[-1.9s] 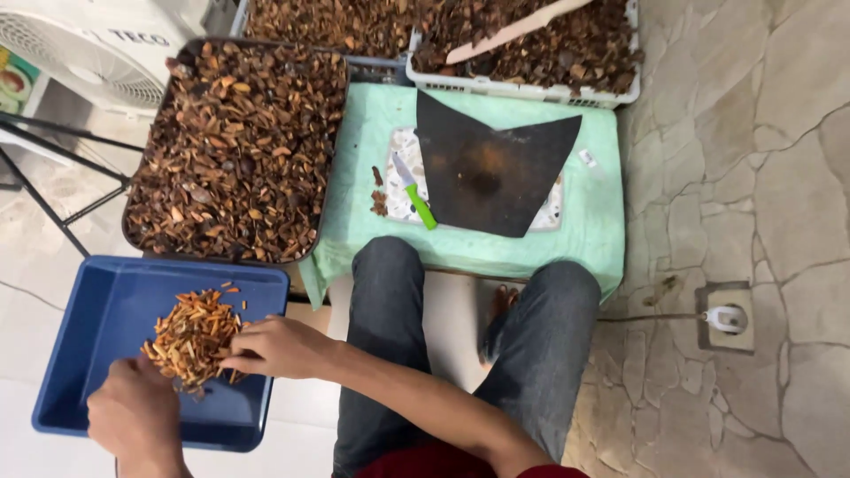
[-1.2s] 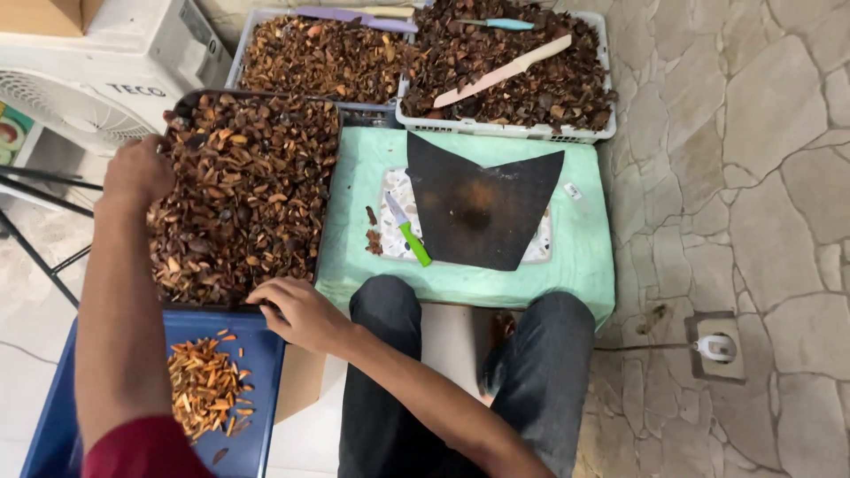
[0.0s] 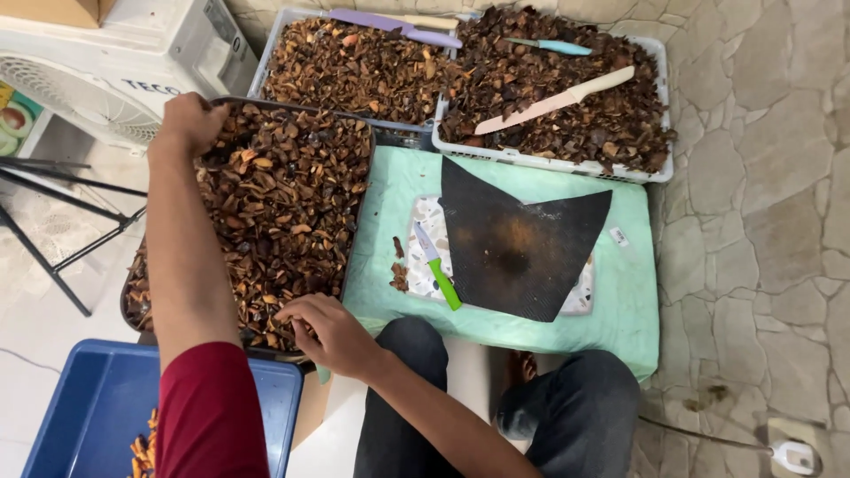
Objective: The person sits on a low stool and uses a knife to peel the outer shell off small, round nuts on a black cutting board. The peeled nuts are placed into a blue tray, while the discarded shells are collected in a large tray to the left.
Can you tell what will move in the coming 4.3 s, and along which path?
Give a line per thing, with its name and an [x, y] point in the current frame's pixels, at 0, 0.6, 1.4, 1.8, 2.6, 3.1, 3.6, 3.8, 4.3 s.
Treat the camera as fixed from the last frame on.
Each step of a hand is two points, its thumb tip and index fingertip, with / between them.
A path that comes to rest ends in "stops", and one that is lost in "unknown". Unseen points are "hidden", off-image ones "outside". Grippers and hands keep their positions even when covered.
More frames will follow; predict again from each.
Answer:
green-handled paring knife: [437, 267] [437, 267] [437, 267] [437, 267] [442, 255] [449, 256] [482, 240] [520, 265] [522, 283]
dark brown nut piece: hidden hidden hidden [530, 266] [564, 279] [552, 289] [537, 277] [542, 281] [540, 286]
left hand: [225, 109]/[216, 109] [227, 131]/[192, 124] [326, 169]/[309, 149] [533, 274]/[530, 253] [463, 258]/[449, 262] [463, 265]/[440, 262] [489, 268]/[476, 251] [527, 290]/[507, 276] [527, 301]/[511, 300]
right hand: [291, 325]/[277, 318] [309, 290]/[300, 286] [360, 269]/[364, 246] [534, 261]/[537, 249] [569, 284]/[576, 272] [555, 299]/[561, 280] [527, 287]/[541, 274] [532, 297]/[547, 276] [547, 293]/[550, 282]

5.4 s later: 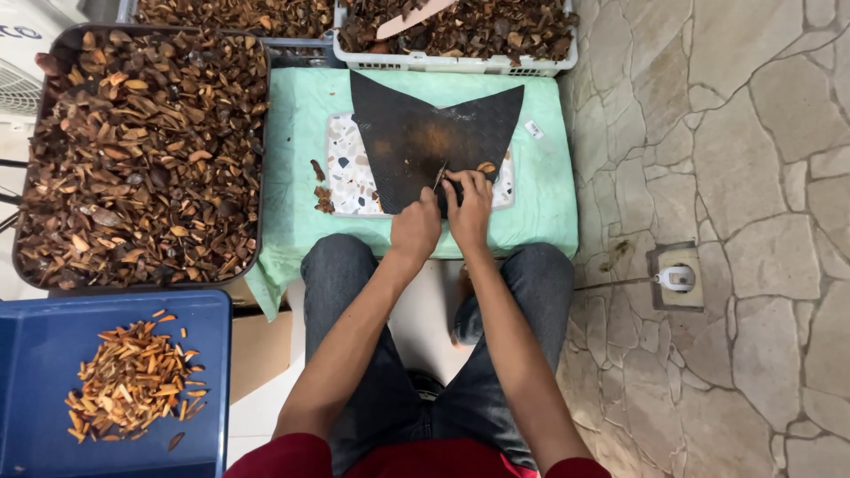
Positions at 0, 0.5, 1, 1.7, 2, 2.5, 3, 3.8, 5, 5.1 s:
left hand: [436, 204]/[428, 205] [434, 200]/[428, 197] [425, 220]/[420, 215] [438, 207]/[426, 208] [436, 210]/[426, 205] [435, 212]/[429, 199] [433, 202]/[430, 200] [428, 218]/[418, 223] [444, 206]/[431, 211] [445, 207]/[433, 212]

